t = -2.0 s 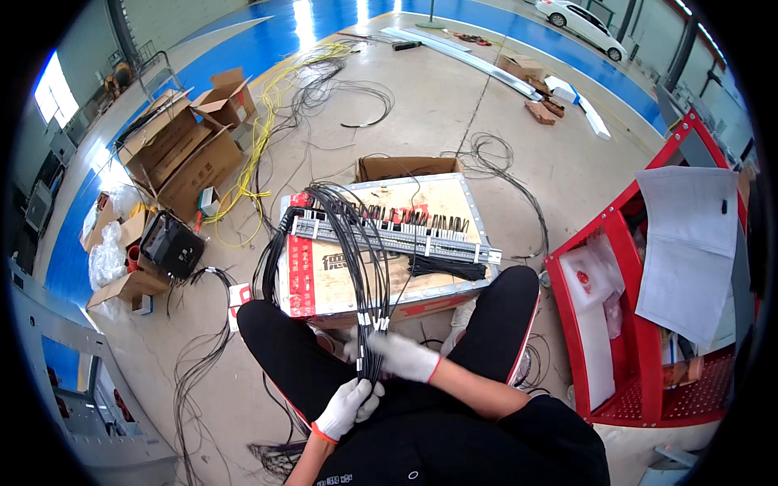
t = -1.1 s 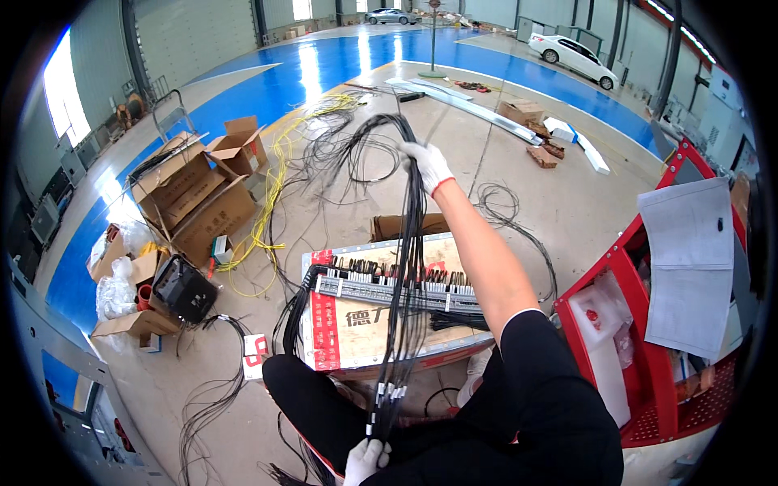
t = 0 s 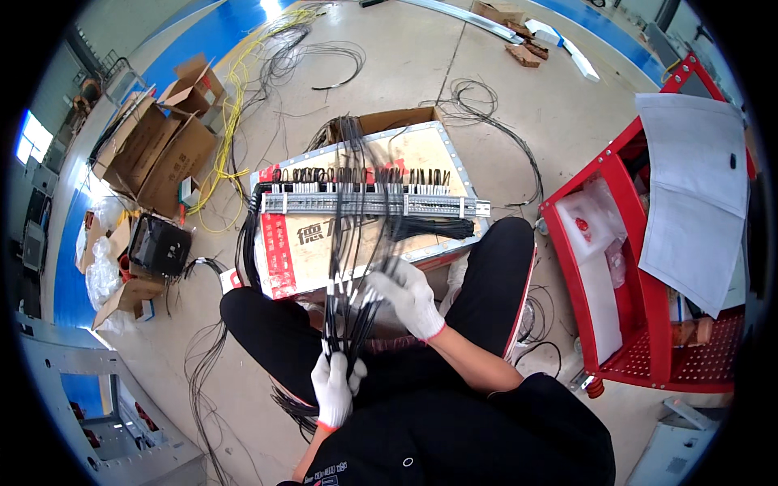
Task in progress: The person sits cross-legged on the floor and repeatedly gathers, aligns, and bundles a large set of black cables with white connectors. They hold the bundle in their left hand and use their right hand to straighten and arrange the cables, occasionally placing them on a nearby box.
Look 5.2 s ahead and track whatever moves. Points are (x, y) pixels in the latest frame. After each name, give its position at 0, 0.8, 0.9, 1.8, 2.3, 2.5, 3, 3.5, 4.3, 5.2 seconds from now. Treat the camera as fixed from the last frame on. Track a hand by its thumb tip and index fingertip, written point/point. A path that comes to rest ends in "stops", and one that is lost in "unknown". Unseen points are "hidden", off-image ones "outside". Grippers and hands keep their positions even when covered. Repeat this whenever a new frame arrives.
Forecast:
left hand: (338, 351)/(352, 355) (342, 354)/(343, 357) (340, 353)/(343, 356) (342, 358)/(347, 368) (352, 362)/(353, 369) (349, 363)/(350, 369) (347, 359)/(348, 368) (345, 356)/(349, 365) (336, 361)/(340, 364) (343, 360)/(350, 365)
right hand: (375, 278)/(371, 278) (375, 308)/(361, 319) (371, 302)/(358, 315) (375, 114)/(368, 107) (406, 289)/(404, 291) (394, 286)/(377, 298) (390, 251)/(394, 265) (399, 158)/(388, 166) (391, 227)/(380, 229) (365, 301)/(349, 310)

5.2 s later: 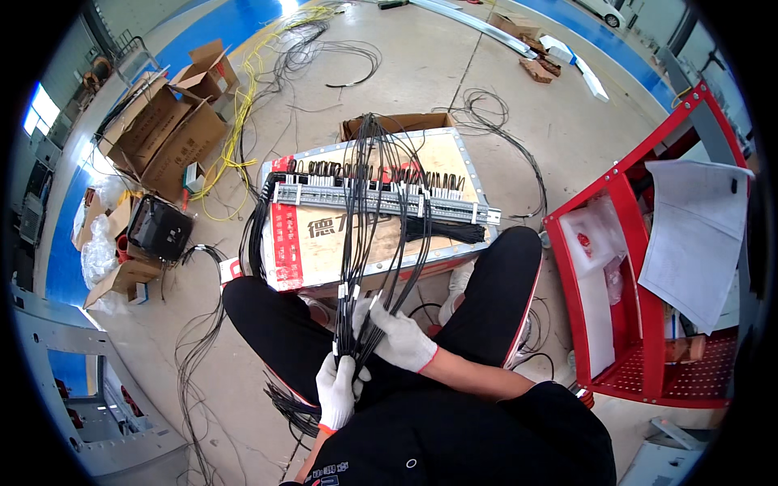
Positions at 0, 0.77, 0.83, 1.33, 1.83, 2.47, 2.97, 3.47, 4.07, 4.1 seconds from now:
bundle of black cables with white labels: (361, 273) (365, 274) (363, 274) (367, 274) (380, 283) (378, 280) (380, 280) (379, 280) (362, 276) (363, 276)
right hand: (377, 298)/(360, 305) (364, 324)/(358, 323) (364, 327)/(359, 323) (403, 192)/(393, 195) (354, 344)/(359, 346) (354, 330)/(361, 333) (364, 325)/(356, 330) (363, 322)/(352, 328) (363, 237)/(355, 243) (365, 233)/(356, 238)

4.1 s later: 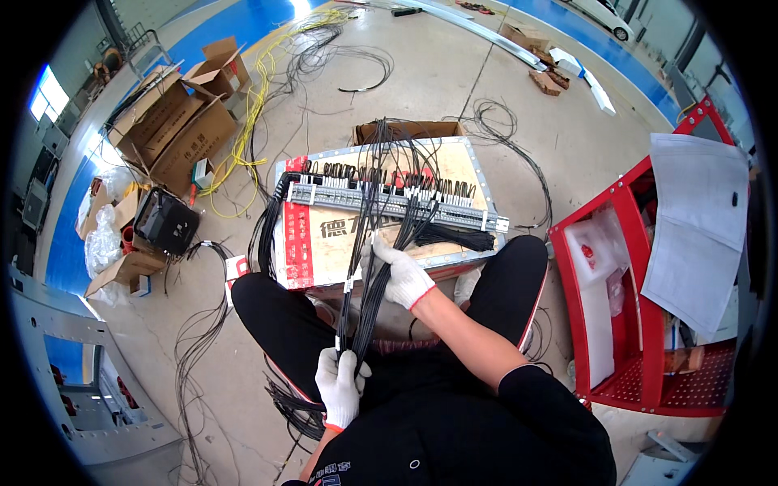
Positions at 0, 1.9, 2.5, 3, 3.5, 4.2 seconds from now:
bundle of black cables with white labels: (373, 277) (387, 281) (389, 284) (382, 281) (381, 286) (388, 289)
left hand: (347, 352)/(349, 357) (355, 362)/(358, 369) stops
right hand: (376, 235)/(368, 240) (367, 325)/(367, 325) (354, 352)/(359, 354) (374, 280)/(362, 287) (379, 207)/(373, 214) (363, 340)/(361, 342)

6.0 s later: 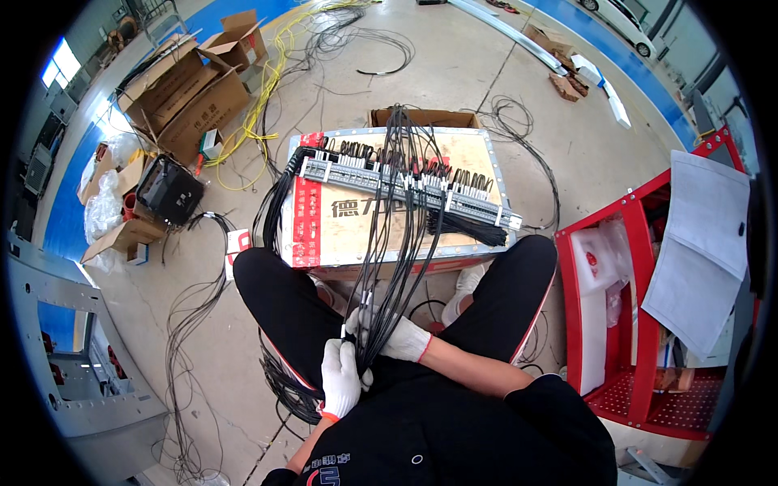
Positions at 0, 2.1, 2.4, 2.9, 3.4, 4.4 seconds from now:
bundle of black cables with white labels: (389, 273) (387, 268) (381, 248) (379, 243) (386, 257) (394, 242)
left hand: (347, 343)/(355, 350) (372, 355)/(369, 355) (369, 346)/(361, 351) (337, 381)/(324, 373) (388, 343)/(395, 353) (391, 343)/(390, 347)
right hand: (366, 310)/(351, 320) (459, 264)/(384, 268) (377, 216)/(360, 213) (356, 315)/(340, 312) (390, 321)/(379, 305) (395, 94)/(390, 101)

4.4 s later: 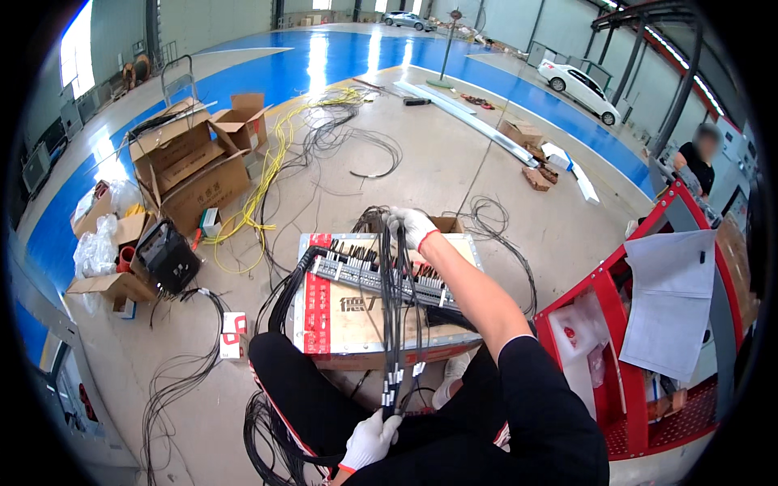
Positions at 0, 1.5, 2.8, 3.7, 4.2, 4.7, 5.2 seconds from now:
bundle of black cables with white labels: (394, 334) (391, 341) (388, 332) (393, 341) (304, 454) (302, 458) (306, 461)
left hand: (396, 417)/(394, 423) (378, 408)/(387, 413) (378, 421)/(380, 430) (383, 412)/(385, 420) (386, 404)/(381, 404) stops
right hand: (389, 206)/(386, 213) (406, 374)/(403, 365) (377, 186)/(379, 193) (411, 308)/(426, 284) (401, 274)/(395, 248) (388, 253)/(386, 221) (402, 231)/(401, 218)

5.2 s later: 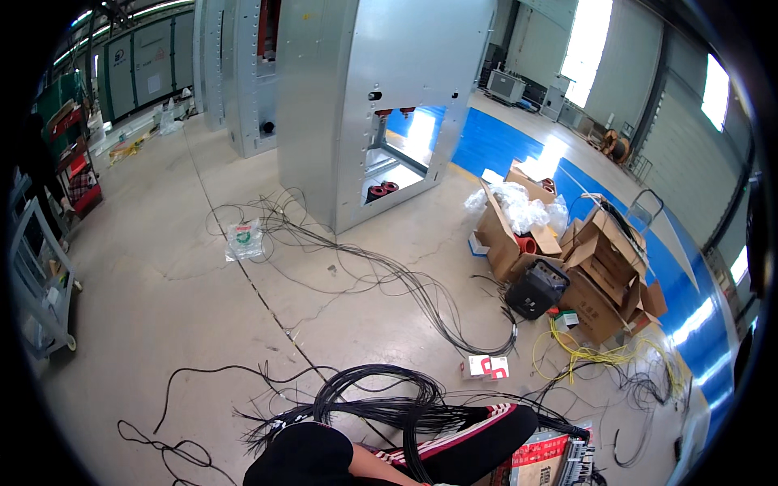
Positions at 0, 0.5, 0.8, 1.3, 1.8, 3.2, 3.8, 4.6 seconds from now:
bundle of black cables with white labels: (411, 443) outside outside outside outside outside outside outside

